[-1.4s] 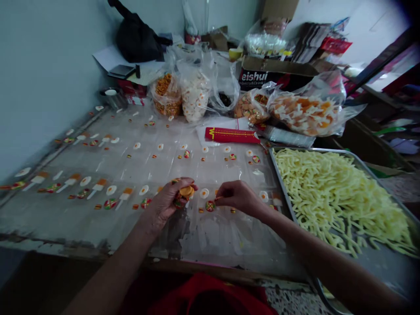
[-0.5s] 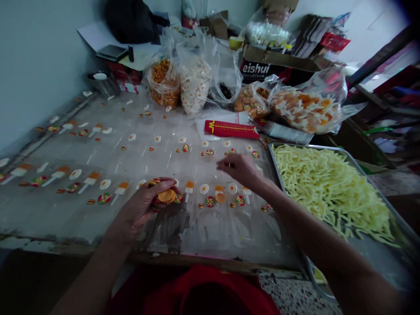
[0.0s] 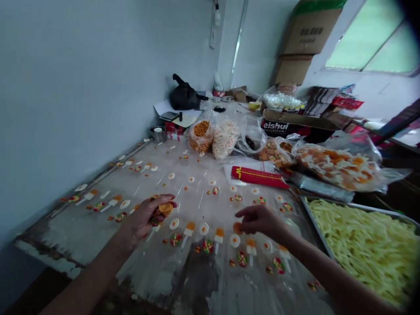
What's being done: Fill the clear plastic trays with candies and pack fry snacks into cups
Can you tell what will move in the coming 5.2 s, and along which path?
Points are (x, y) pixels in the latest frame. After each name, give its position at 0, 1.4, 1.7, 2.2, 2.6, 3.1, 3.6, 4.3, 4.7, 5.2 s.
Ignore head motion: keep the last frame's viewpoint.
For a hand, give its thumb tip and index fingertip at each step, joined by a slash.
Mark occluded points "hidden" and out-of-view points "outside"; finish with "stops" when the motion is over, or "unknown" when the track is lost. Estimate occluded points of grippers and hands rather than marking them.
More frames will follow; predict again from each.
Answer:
handful of round colorful candies: (161, 211) (163, 175) (143, 168) (148, 162) (148, 163) (132, 162) (131, 163) (127, 163) (119, 168) (116, 179)
round colorful candy: hidden hidden hidden hidden (157, 158) (159, 146) (159, 149) hidden hidden hidden
left hand: (173, 198)/(174, 198) (168, 167)/(167, 169) (149, 158)/(146, 161) (153, 153)/(151, 155) (154, 153)/(152, 155) (136, 155)/(134, 154) (136, 156)/(134, 154) (132, 156)/(130, 154) (127, 160)/(130, 157) (126, 171)/(129, 171)
right hand: (237, 225)/(234, 220) (176, 157)/(176, 157) (174, 151)/(176, 152) (167, 150)/(170, 152) (153, 157)/(155, 157) (161, 146)/(158, 147) (159, 148)/(159, 148) (146, 143)/(145, 143) (145, 145)/(143, 147) (118, 166)/(121, 167)

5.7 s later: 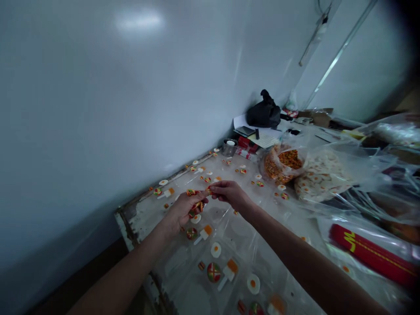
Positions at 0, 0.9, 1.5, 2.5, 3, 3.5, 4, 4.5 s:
handful of round colorful candies: (196, 206) (172, 214) (202, 209) (223, 219) (253, 228) (269, 230) (258, 225) (252, 228)
round colorful candy: (209, 191) (229, 175) (225, 193) stops
round colorful candy: hidden hidden hidden hidden hidden (290, 220) (274, 231) (279, 235)
left hand: (210, 193)/(207, 199) (182, 201)/(185, 204) (213, 199)/(212, 199) (238, 216)/(243, 213) (270, 228)/(268, 228) (285, 219)/(281, 218) (264, 217)/(268, 214) (265, 221)/(262, 219)
right hand: (208, 187)/(209, 187) (227, 175)/(228, 174) (226, 191)/(223, 193) (244, 212)/(245, 211) (264, 216)/(261, 215) (290, 222)/(291, 222) (277, 228)/(277, 230) (277, 259)/(276, 252)

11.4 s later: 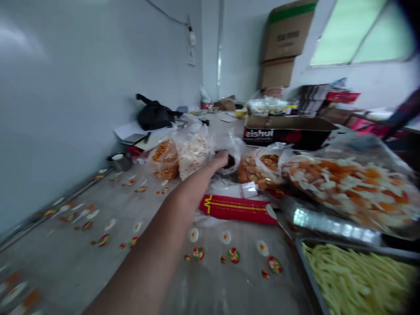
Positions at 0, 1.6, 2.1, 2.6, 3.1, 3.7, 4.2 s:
handful of orange-white popsicle candies: hidden hidden hidden (371, 138) (363, 264) (266, 269) (227, 270)
orange-white popsicle candy: hidden hidden hidden hidden hidden (327, 287) (285, 255)
left hand: (239, 151)/(235, 150) (354, 189)/(361, 170) (360, 187)/(361, 173) (412, 147)/(378, 139) outside/(386, 260) (287, 270)/(285, 257) (247, 269)/(240, 254)

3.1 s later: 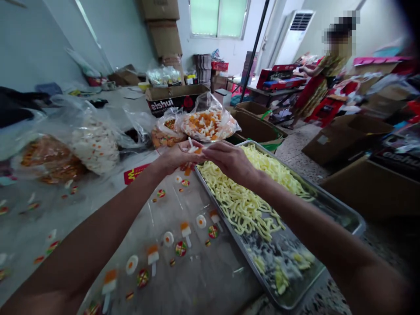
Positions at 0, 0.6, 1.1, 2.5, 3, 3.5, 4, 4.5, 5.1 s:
handful of orange-white popsicle candies: (192, 152) (171, 185) (149, 201) (135, 211) (123, 228) (78, 248) (84, 252) (45, 270) (45, 270)
orange-white popsicle candy: hidden hidden hidden hidden (120, 224) (141, 198) hidden hidden (133, 206)
orange-white popsicle candy: hidden hidden hidden hidden hidden hidden (97, 217) (114, 215) (114, 215)
left hand: (206, 157)/(202, 147) (178, 177)/(180, 174) (157, 190)/(156, 188) (139, 194)/(144, 192) (129, 210)/(131, 205) (85, 237)/(105, 212) (88, 229)/(98, 219) (39, 245)/(37, 245) (19, 255)/(36, 250)
right hand: (212, 157)/(201, 149) (201, 174)/(201, 176) (193, 181)/(195, 184) (169, 189)/(169, 191) (129, 218)/(125, 222) (140, 196)/(143, 192) (99, 209)/(104, 211) (111, 211)/(111, 206) (20, 294)/outside

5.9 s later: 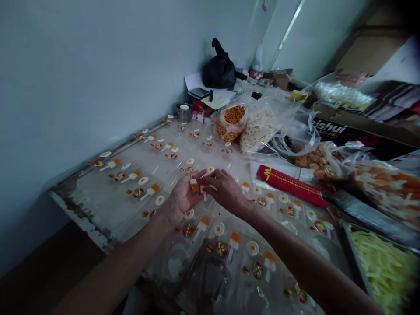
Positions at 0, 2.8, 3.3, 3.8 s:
left hand: (199, 173)/(207, 170) outside/(411, 190) outside outside

